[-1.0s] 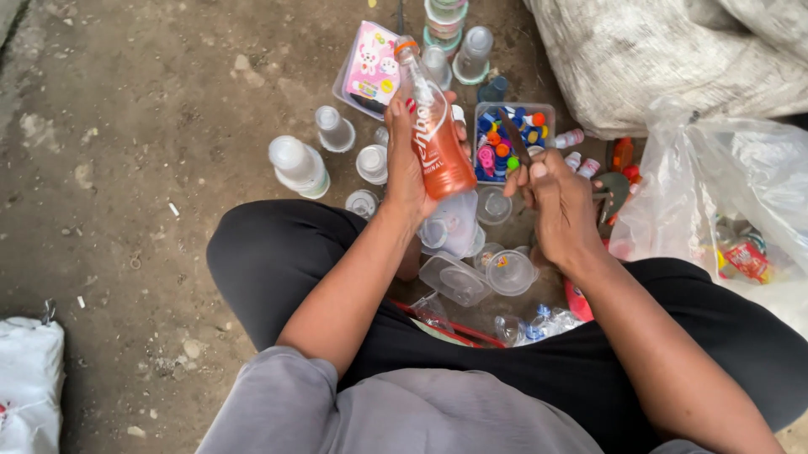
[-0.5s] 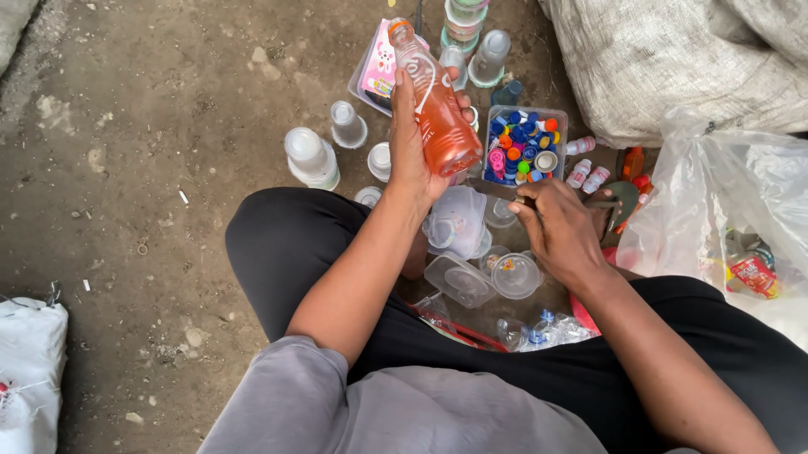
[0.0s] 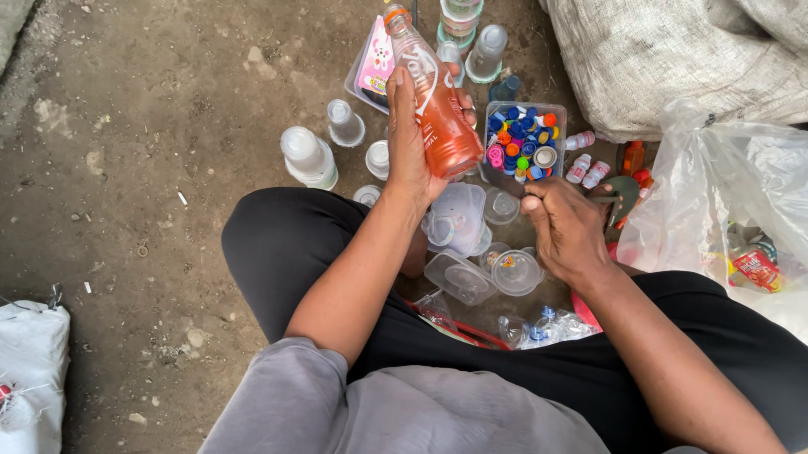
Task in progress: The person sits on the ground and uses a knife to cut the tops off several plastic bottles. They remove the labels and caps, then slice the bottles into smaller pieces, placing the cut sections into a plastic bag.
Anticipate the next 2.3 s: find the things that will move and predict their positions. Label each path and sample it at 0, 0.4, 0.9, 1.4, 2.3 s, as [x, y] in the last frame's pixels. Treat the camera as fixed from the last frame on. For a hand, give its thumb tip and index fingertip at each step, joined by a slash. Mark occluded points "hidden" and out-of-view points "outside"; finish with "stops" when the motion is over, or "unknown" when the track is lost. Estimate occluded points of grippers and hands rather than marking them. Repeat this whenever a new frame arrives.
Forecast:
left hand: [401, 75]/[435, 64] [407, 77]/[421, 59] [406, 76]/[413, 50] [413, 79]/[404, 34] [388, 115]/[430, 65]
right hand: [526, 199]/[526, 192] [535, 199]/[534, 194] [532, 202]/[534, 195] [518, 210]/[518, 205] [522, 203]/[530, 209]

